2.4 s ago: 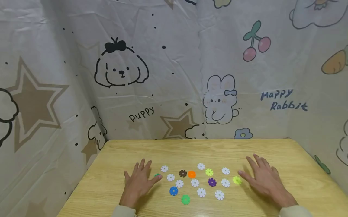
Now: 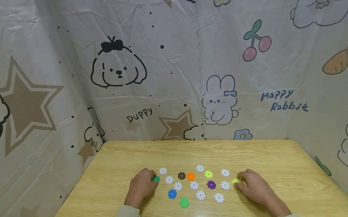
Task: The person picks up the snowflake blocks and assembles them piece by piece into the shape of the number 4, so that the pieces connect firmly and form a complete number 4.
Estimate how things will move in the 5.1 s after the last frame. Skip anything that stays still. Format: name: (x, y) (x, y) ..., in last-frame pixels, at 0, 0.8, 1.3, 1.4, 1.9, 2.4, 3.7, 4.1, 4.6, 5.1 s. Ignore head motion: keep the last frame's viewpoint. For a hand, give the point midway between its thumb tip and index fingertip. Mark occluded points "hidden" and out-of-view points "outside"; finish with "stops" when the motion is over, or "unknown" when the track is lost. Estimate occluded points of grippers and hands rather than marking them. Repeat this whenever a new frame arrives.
dark green snowflake block: (156, 180) (155, 182) (155, 182) (155, 182) (156, 179) (164, 176) (183, 177) (187, 178) (192, 180) (195, 182)
yellow snowflake block: (236, 181) (236, 182) (236, 182) (236, 182) (240, 181) (237, 179) (216, 174) (212, 174) (207, 175) (203, 176)
left hand: (158, 177) (156, 179) (157, 179) (157, 179) (158, 178) (165, 176) (184, 177) (187, 178) (193, 180) (195, 181)
right hand: (233, 179) (233, 180) (234, 180) (234, 180) (236, 179) (236, 181) (217, 176) (211, 176) (206, 176) (203, 177)

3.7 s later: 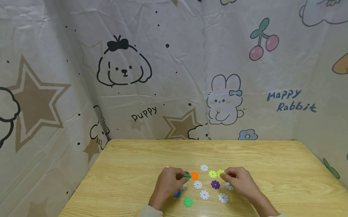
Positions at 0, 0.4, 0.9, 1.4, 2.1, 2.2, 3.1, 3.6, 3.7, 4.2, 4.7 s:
dark green snowflake block: (186, 176) (191, 177) (196, 179) (199, 181) (201, 181) (201, 181) (198, 181) (191, 179) (190, 179) (186, 179) (184, 179)
yellow snowflake block: (221, 174) (216, 174) (211, 175) (207, 176) (207, 178) (207, 178) (204, 179) (196, 176) (194, 176) (191, 176) (189, 176)
left hand: (188, 176) (191, 178) (197, 180) (199, 181) (201, 181) (200, 181) (198, 180) (192, 180) (190, 179) (187, 180) (186, 179)
right hand: (221, 176) (215, 176) (210, 176) (207, 176) (206, 178) (206, 178) (203, 180) (201, 182) (201, 184) (202, 190) (203, 194)

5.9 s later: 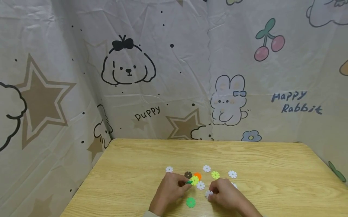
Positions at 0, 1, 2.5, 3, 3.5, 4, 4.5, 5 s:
dark green snowflake block: (189, 182) (194, 187) (196, 189) hidden hidden hidden (179, 194) (174, 192)
yellow snowflake block: (194, 180) (199, 185) (201, 189) (201, 189) (198, 191) (192, 192) (183, 189) (178, 187)
white snowflake block: (209, 195) (209, 182) (208, 185) (207, 185) (203, 185) (196, 186) (188, 183) (184, 180)
left hand: (191, 183) (195, 188) (197, 190) (198, 187) (200, 185) (194, 185) (186, 181) (181, 180)
right hand: (208, 195) (207, 181) (206, 185) (205, 185) (201, 186) (196, 186) (192, 191) (188, 200)

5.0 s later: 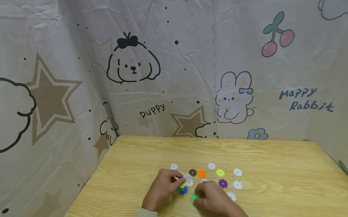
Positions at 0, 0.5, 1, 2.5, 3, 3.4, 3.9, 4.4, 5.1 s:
dark green snowflake block: (179, 189) (178, 189) (180, 191) (188, 194) hidden hidden hidden hidden hidden
yellow snowflake block: (183, 184) (182, 184) (184, 185) (192, 190) (195, 192) (194, 192) (194, 190) (195, 189) (190, 189)
white snowflake block: (188, 178) (187, 177) (189, 179) (197, 183) stops
light green snowflake block: (195, 199) (196, 199) (199, 199) (204, 182) (206, 183) (205, 185) (206, 184) (204, 183) (202, 182)
left hand: (186, 177) (185, 177) (188, 178) (194, 183) (197, 184) stops
right hand: (193, 197) (194, 199) (197, 197) (203, 181) (206, 183) (206, 185) (206, 184) (205, 183) (202, 180)

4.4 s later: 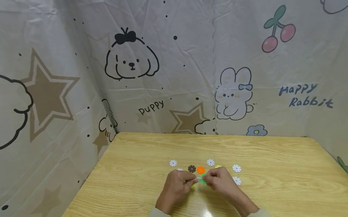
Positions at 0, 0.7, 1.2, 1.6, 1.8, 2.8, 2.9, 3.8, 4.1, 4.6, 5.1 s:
dark green snowflake block: hidden hidden (182, 192) (180, 192) (179, 193) (178, 193) (178, 193) (184, 197) stops
yellow snowflake block: (194, 185) (189, 186) (186, 186) (183, 186) (183, 187) (182, 187) (183, 187) (188, 192) stops
white snowflake block: (198, 180) (196, 180) (189, 178) (186, 177) (185, 177) (185, 179) (185, 179) (193, 184) stops
light green snowflake block: (203, 180) (201, 179) (193, 173) (190, 172) (189, 173) (189, 174) (189, 174) (196, 179) stops
white snowflake block: (204, 179) (204, 179) (204, 179) (204, 179) (204, 179) (204, 178) (204, 178) (204, 171) (203, 171) stops
left hand: (197, 179) (198, 179) (190, 177) (188, 177) (187, 178) (186, 178) (187, 178) (193, 183) stops
right hand: (204, 180) (201, 177) (200, 170) (200, 173) (201, 175) (203, 177) (204, 176) (203, 170) stops

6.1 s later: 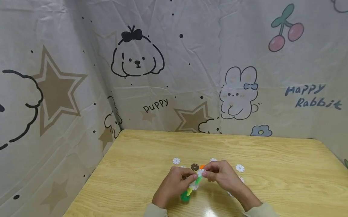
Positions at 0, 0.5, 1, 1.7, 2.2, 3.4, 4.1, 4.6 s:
dark green snowflake block: (185, 197) (182, 199) (174, 199) (165, 197) (162, 197) (170, 198) (179, 200) (182, 200)
yellow snowflake block: (189, 191) (185, 193) (177, 191) (168, 190) (164, 190) (173, 191) (182, 194) (186, 193)
white snowflake block: (194, 186) (190, 187) (181, 185) (171, 183) (167, 183) (176, 185) (186, 187) (190, 187)
light green snowflake block: (198, 180) (194, 181) (184, 179) (174, 176) (170, 176) (179, 178) (188, 181) (193, 181)
white snowflake block: (201, 173) (197, 174) (187, 172) (176, 168) (172, 168) (182, 171) (191, 174) (195, 174)
blue snowflake block: (185, 182) (185, 182) (185, 182) (185, 182) (184, 183) (193, 179) (201, 166) (200, 166)
left hand: (197, 174) (195, 174) (186, 170) (175, 167) (171, 167) (180, 169) (190, 172) (194, 173)
right hand: (201, 171) (197, 171) (193, 169) (184, 176) (181, 181) (192, 178) (200, 165) (201, 165)

